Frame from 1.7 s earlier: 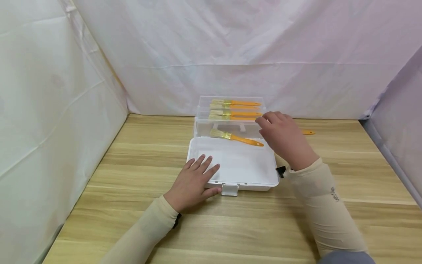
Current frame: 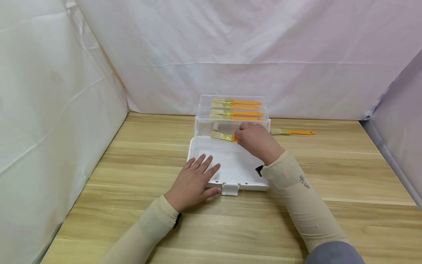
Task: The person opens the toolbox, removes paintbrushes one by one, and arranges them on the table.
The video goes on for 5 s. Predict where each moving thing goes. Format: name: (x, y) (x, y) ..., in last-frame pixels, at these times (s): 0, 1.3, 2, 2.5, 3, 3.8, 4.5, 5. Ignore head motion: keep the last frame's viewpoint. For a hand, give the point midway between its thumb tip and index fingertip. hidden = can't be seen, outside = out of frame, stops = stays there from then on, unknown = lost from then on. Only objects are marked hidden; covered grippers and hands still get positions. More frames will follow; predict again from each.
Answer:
orange-handled paintbrush: (236, 139) (238, 135) (253, 129) (282, 127) (294, 132) (298, 140) stops
right hand: (239, 143) (245, 135) (261, 130) (289, 128) (301, 134) (303, 143) (298, 144) (298, 142)

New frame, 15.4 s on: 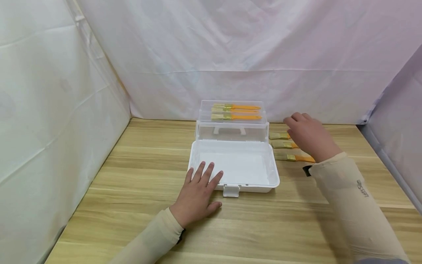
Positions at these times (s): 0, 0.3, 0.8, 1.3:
right hand: (289, 129) (273, 120) (252, 119) unknown

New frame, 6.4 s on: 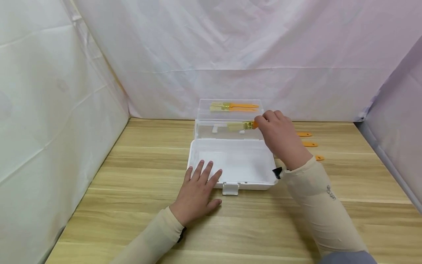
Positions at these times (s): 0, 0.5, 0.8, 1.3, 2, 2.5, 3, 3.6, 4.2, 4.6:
orange-handled paintbrush: (254, 125) (283, 134) (299, 140) (301, 158) (302, 165) stops
right hand: (262, 128) (291, 138) (304, 144) (306, 161) (306, 166) (305, 168) (305, 161) (290, 139) (270, 123) unknown

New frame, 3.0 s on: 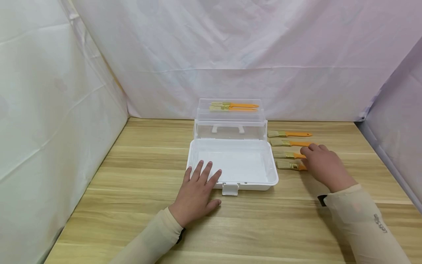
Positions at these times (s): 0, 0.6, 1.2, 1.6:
right hand: (305, 161) (290, 139) (270, 123) unknown

